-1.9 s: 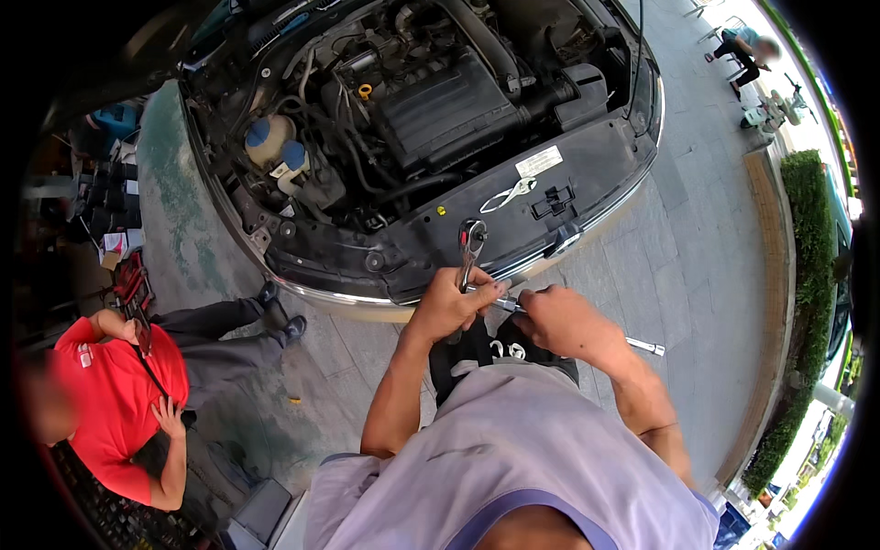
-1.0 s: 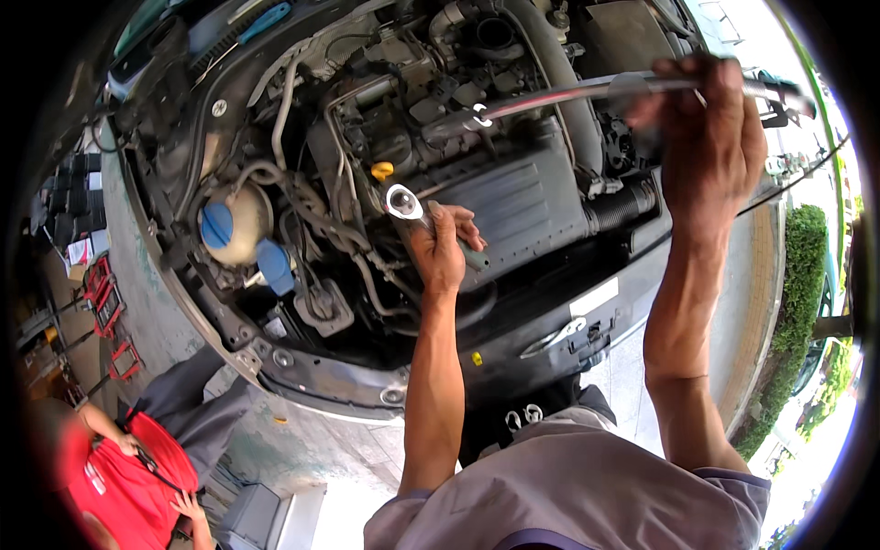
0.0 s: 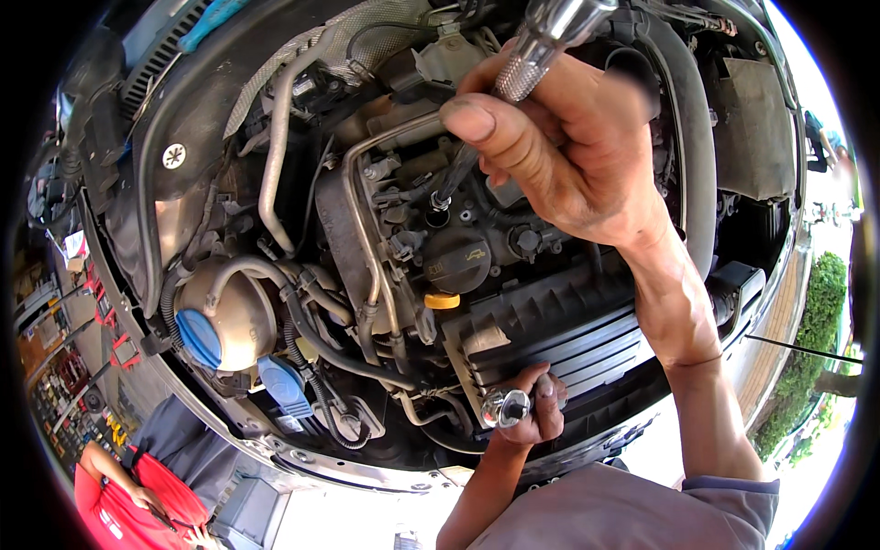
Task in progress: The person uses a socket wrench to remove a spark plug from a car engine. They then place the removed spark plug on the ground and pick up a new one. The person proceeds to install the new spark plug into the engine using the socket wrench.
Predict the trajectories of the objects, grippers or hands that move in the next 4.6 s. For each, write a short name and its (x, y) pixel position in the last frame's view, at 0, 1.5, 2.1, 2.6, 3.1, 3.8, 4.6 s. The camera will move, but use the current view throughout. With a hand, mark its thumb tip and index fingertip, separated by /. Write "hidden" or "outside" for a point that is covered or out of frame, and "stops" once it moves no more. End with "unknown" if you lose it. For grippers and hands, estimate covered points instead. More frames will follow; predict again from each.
ratchet wrench with green handle: (531, 401) (460, 359) (315, 245) (297, 245) (284, 222) (259, 195) (313, 301)
long chrome extension bar with socket: (495, 110) (410, 170) (394, 174) (386, 187) (381, 184) (379, 183) (373, 182)
left hand: (547, 388)/(543, 360) (491, 361)/(489, 323) (326, 132)/(337, 224) (343, 137)/(341, 216) (352, 132)/(323, 176) (365, 141)/(321, 172) (353, 200)/(330, 228)
right hand: (453, 140)/(463, 103) (401, 184)/(423, 179) (392, 188)/(405, 174) (388, 195)/(399, 180) (390, 205)/(385, 178) (388, 201)/(380, 176) (382, 204)/(379, 178)

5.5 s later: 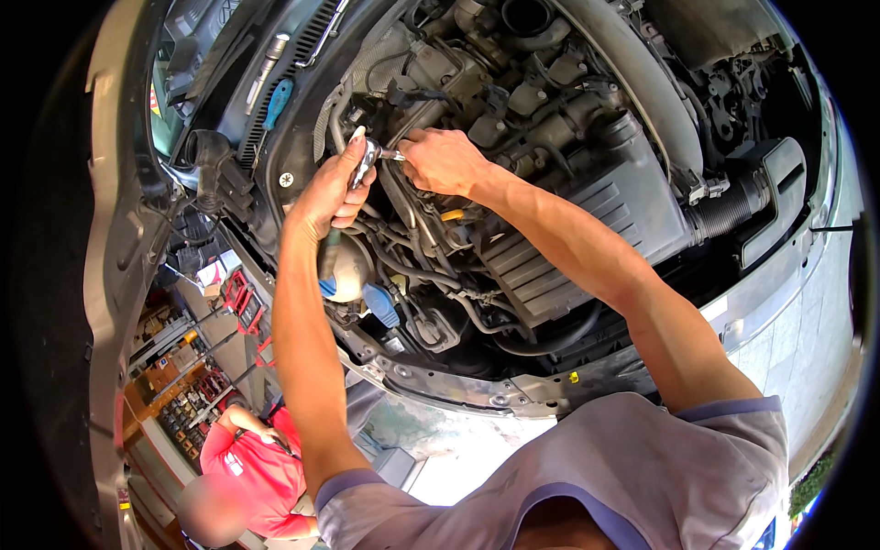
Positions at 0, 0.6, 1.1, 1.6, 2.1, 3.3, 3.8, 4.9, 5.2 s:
ratchet wrench with green handle: (348, 197) (380, 217) (347, 202) (356, 194) (356, 197) (415, 188) (370, 181) (385, 196) (423, 186)
long chrome extension bar with socket: (403, 158) (404, 162) (404, 164) (412, 151) (400, 175) (396, 159) (411, 146) (415, 144) (418, 132)
left hand: (359, 135)/(365, 182) (370, 148)/(394, 166) (357, 159)/(371, 177) (370, 206)/(353, 223) (355, 216)/(351, 212) (444, 199)/(442, 209) (369, 196)/(363, 192) (405, 206)/(396, 214) (451, 189)/(461, 201)
right hand: (414, 170)/(410, 156) (415, 174)/(413, 160) (415, 175)/(414, 163) (417, 165)/(414, 144) (350, 133)/(364, 135) (358, 160)/(374, 157) (380, 120)/(393, 120) (386, 115)/(396, 121) (391, 134)/(399, 128)

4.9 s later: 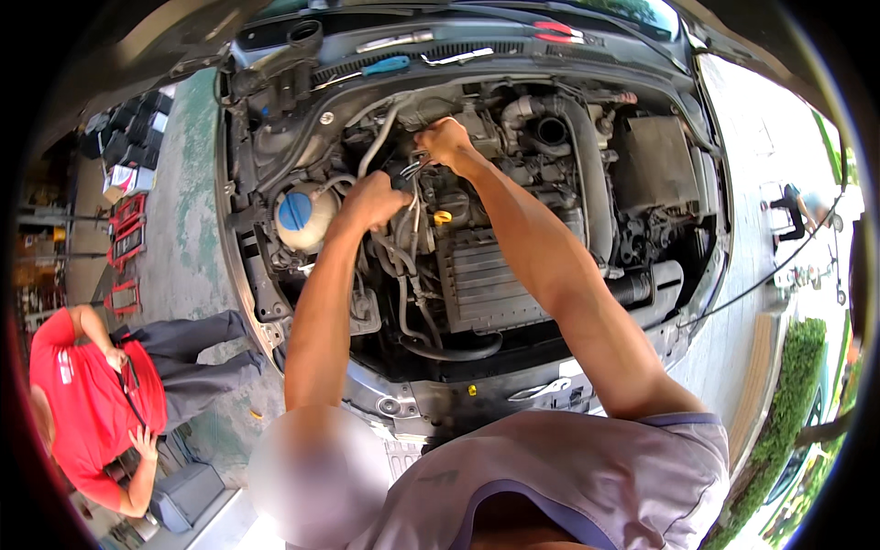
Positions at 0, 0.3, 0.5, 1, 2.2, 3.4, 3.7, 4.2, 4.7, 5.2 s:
ratchet wrench with green handle: (401, 176) (452, 179) (462, 187) (499, 166) hidden (502, 169) (479, 123) (479, 122) (481, 126) (498, 155)
long chrome extension bar with socket: (430, 161) (437, 155) (437, 163) (445, 161) (457, 154) (450, 165) (459, 161) (460, 161) (464, 160) (452, 165)
left hand: (414, 191)/(396, 195) (468, 192)/(470, 202) (471, 192)/(477, 196) (544, 182)/(521, 178) (512, 241)/(507, 249) (509, 240)/(506, 245) (511, 239)/(508, 244) (511, 240)/(509, 243) (515, 243)/(512, 245) (507, 238)/(505, 238)
right hand: (430, 130)/(430, 138) (421, 144)/(425, 145) (421, 142)/(441, 144) (454, 152)/(453, 148) (473, 142)/(471, 132) (470, 156)/(466, 152) (478, 134)/(458, 133) (475, 133)/(463, 133) (486, 140)/(466, 134) (473, 160)/(473, 149)

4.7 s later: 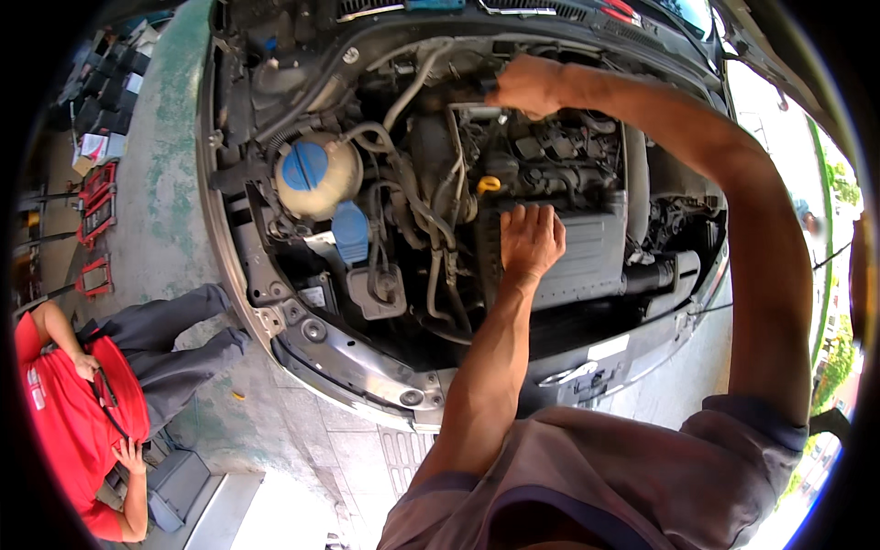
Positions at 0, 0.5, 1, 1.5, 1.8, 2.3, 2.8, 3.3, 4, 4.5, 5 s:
ratchet wrench with green handle: (523, 91) (538, 124) (538, 132) (509, 98) (545, 98) (533, 75) (558, 122) (517, 126) (526, 105) (503, 85) (542, 130)
long chrome extension bar with socket: (500, 125) (487, 129) (483, 135) (473, 133) (490, 114) (497, 122) (501, 122) (494, 125) (489, 122) (487, 122) (479, 126)
left hand: (551, 218)/(549, 221) (544, 213)/(541, 213) (541, 215)/(538, 218) (476, 162)/(454, 144) (498, 128)/(488, 120) (493, 125)/(486, 122) (506, 123)/(496, 122) (496, 126)/(488, 126) (495, 127)/(485, 130) (492, 128)/(482, 134) (485, 125)/(475, 132)
right hand: (527, 106)/(506, 96) (511, 125)/(511, 114) (493, 121)/(492, 112) (467, 127)/(477, 120) (496, 122)/(505, 113) (503, 110)/(490, 94) (519, 119)/(511, 103) (511, 132)/(509, 126) (518, 117)/(503, 107) (505, 107)/(488, 101) (475, 100)/(488, 111)

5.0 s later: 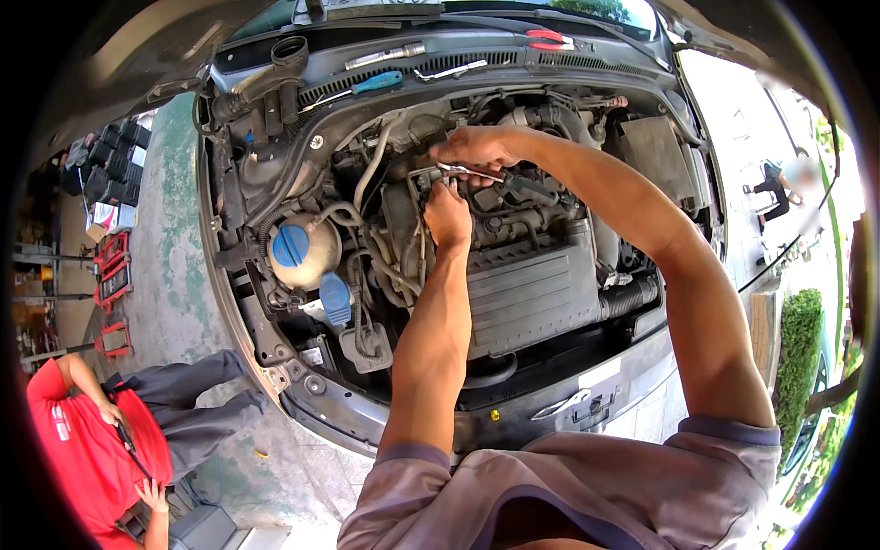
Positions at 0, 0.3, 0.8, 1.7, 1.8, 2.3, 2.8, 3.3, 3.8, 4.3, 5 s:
ratchet wrench with green handle: (499, 179) (474, 168) (568, 254) (564, 267) stops
long chrome extension bar with socket: (448, 183) (436, 180) (436, 183) (419, 180) (419, 179) (422, 179) (419, 178) (416, 181) (423, 176) stops
left hand: (454, 181)/(447, 189) (447, 181)/(440, 192) (444, 185)/(438, 178) (431, 178)/(424, 173) (432, 181)/(422, 178) (440, 178)/(426, 178) (436, 175)/(419, 176) (429, 180)/(428, 172) (442, 166)/(434, 160) (441, 177)/(423, 181) (440, 176)/(428, 179)
right hand: (433, 163)/(449, 170) (426, 149)/(440, 163) (537, 238)/(546, 225) (527, 251)/(538, 230) stops

